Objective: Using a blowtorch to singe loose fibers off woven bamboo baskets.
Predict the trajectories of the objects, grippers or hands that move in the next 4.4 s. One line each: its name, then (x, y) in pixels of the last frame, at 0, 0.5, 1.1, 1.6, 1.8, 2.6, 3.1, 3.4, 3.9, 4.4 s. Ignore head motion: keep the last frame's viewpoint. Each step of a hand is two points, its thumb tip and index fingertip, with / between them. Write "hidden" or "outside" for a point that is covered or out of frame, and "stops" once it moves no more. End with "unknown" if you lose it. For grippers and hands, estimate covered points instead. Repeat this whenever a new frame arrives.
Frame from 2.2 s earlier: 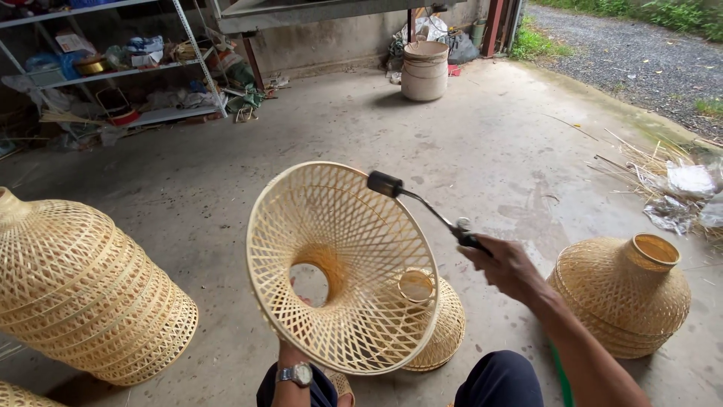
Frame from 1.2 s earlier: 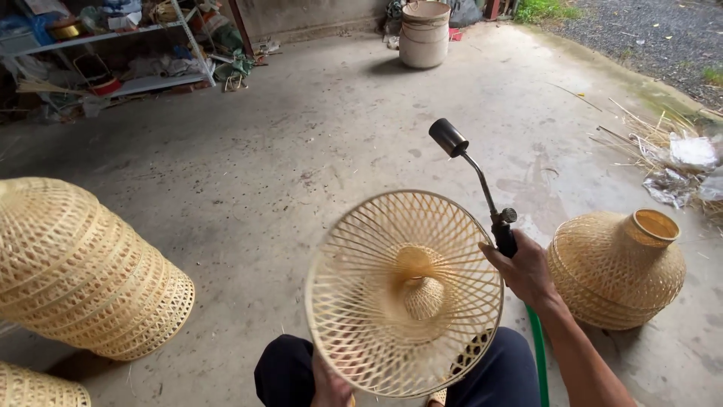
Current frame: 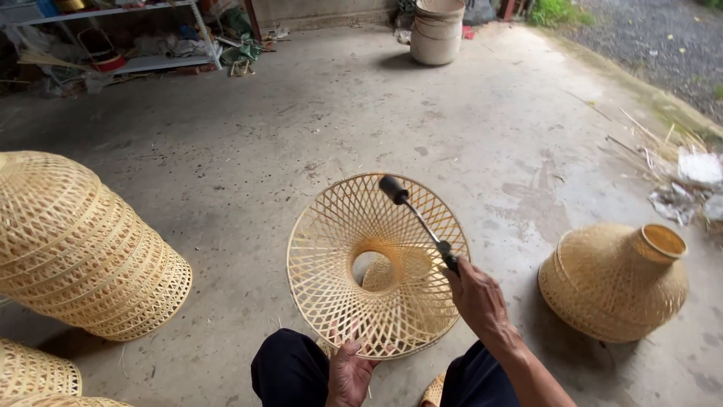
woven bamboo funnel-shaped basket: (377, 267) (262, 201) (267, 179) (297, 183) (319, 190) (377, 212) (358, 226) (336, 232) (301, 232) (273, 221)
gas blowtorch with black handle: (429, 232) (438, 275) (403, 269) (378, 276) (362, 295) (357, 264) (371, 228) (407, 222) (399, 228) (408, 258)
left hand: (354, 340)/(351, 318) (279, 307)/(244, 275) (247, 288)/(216, 268) (240, 294)/(243, 261) (250, 296)/(269, 263) (284, 296)/(315, 269) (280, 295)/(299, 274) (270, 297)/(288, 278) (255, 303)/(245, 291) (243, 308)/(218, 293)
right hand: (445, 274)/(451, 271) (467, 322)/(471, 308) (430, 316)/(433, 301) (409, 324)/(411, 305) (404, 328)/(402, 302) (390, 310)/(391, 298) (400, 272)/(401, 261) (419, 263)/(427, 259) (414, 271)/(421, 267) (430, 295)/(435, 289)

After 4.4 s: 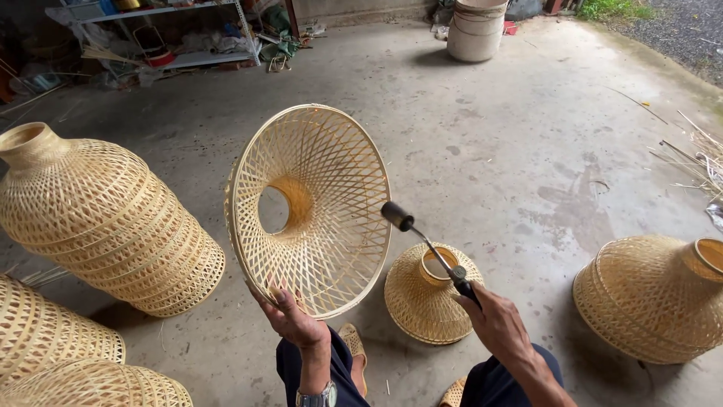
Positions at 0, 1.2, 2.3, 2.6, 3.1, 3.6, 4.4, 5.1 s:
woven bamboo funnel-shaped basket: (308, 211) (337, 193) (375, 193) (376, 197) (372, 208) (357, 218) (361, 221) (291, 182)
gas blowtorch with black handle: (439, 258) (408, 238) (389, 227) (380, 239) (411, 192) (388, 204) (421, 195) (423, 228)
left hand: (276, 292)/(254, 277) (282, 290)/(264, 255) (290, 279)/(293, 248) (291, 281)/(297, 250) (288, 286)/(301, 259) (295, 283)/(301, 266) (293, 286)/(297, 268) (257, 279)/(225, 259)
right hand: (460, 298)/(466, 292) (435, 277)/(448, 274) (423, 269)/(429, 256) (419, 271)/(422, 261) (430, 242)/(434, 230) (423, 245)/(428, 233) (431, 249)/(435, 245) (452, 270)/(467, 271)

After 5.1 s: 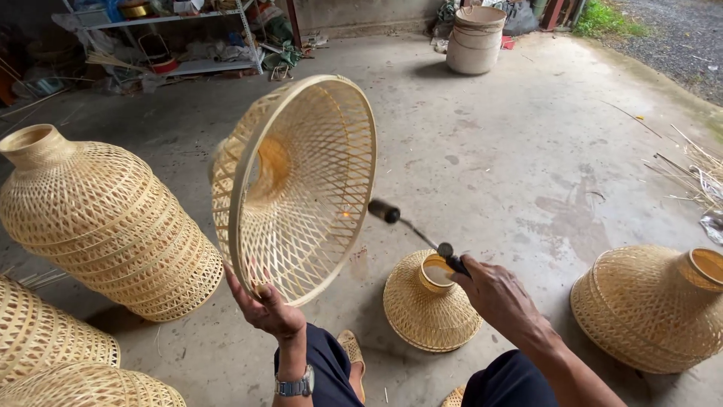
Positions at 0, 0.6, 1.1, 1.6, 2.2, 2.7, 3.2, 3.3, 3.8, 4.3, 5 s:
woven bamboo funnel-shaped basket: (296, 190) (311, 181) (347, 190) (354, 204) (384, 218) (391, 226) (396, 226) (389, 226) (359, 187) (390, 193) (430, 207)
gas blowtorch with black handle: (424, 237) (417, 191) (435, 189) (464, 243) (453, 201) (448, 197) (427, 223) (454, 236) (465, 286) (455, 249) (476, 245)
left hand: (260, 285)/(228, 264) (257, 282)/(242, 251) (280, 276)/(270, 247) (282, 270)/(282, 252) (301, 263)/(304, 250) (309, 258)/(313, 248) (311, 259)/(315, 247) (307, 259)/(309, 247) (291, 251)/(272, 222) (289, 239)/(270, 217) (319, 245)/(307, 220)
right hand: (452, 280)/(467, 281) (439, 240)/(450, 240) (460, 240)/(471, 222) (495, 278)/(500, 267) (480, 254)/(490, 232) (474, 248)/(484, 231) (454, 268)/(463, 257) (476, 275)/(485, 270) (504, 314)/(509, 310) (486, 285)/(493, 279) (505, 289)/(509, 275)

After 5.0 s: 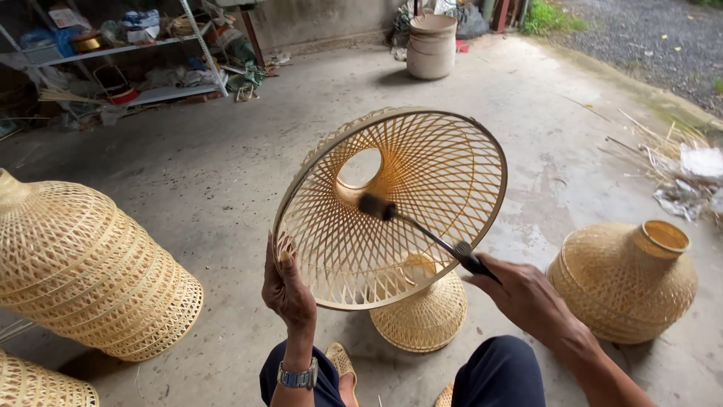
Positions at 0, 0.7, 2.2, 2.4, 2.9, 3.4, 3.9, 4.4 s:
woven bamboo funnel-shaped basket: (389, 207) (375, 201) (333, 194) (352, 200) (369, 208) (377, 212) stops
gas blowtorch with black handle: (436, 239) (414, 238) (440, 224) (430, 214) (441, 226) (416, 236) (395, 248) (424, 224)
left hand: (283, 256)/(270, 234) (279, 255)/(275, 236) (251, 265)/(242, 245) (269, 263)/(267, 245) (284, 264)/(284, 248) (290, 266)/(289, 250) (288, 265)/(286, 248) (292, 269)/(286, 250)
right hand: (466, 277)/(469, 263) (452, 279)/(458, 269) (470, 266)/(477, 249) (459, 254)/(464, 238) (463, 264)/(471, 245) (445, 269)/(449, 256) (433, 274)/(436, 257) (448, 262)/(457, 249)

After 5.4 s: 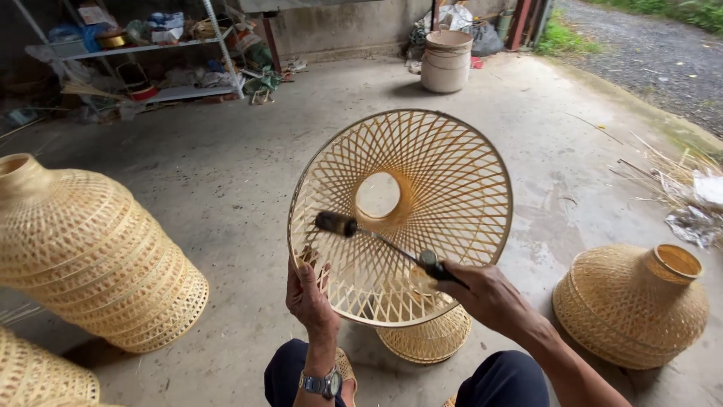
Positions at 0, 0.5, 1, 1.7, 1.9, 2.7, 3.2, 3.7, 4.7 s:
woven bamboo funnel-shaped basket: (400, 217) (338, 175) (349, 202) (388, 223) (378, 231) (406, 289) (389, 278) (354, 239) (323, 194)
gas blowtorch with black handle: (400, 251) (425, 274) (462, 222) (406, 232) (473, 211) (530, 221) (450, 278) (511, 248) (448, 260)
left hand: (303, 266)/(299, 249) (255, 254)/(253, 235) (263, 256)/(258, 239) (296, 260)/(292, 246) (283, 264)/(281, 252) (295, 315)/(307, 297) (322, 296)/(334, 291) (294, 259)/(298, 257) (320, 254)/(324, 240)
right hand: (444, 276)/(446, 268) (464, 312)/(469, 300) (480, 271)/(486, 261) (437, 279)/(444, 270) (479, 271)/(489, 252) (520, 278)/(522, 280) (473, 314)/(483, 315) (526, 302)/(531, 306) (484, 292)/(486, 292)

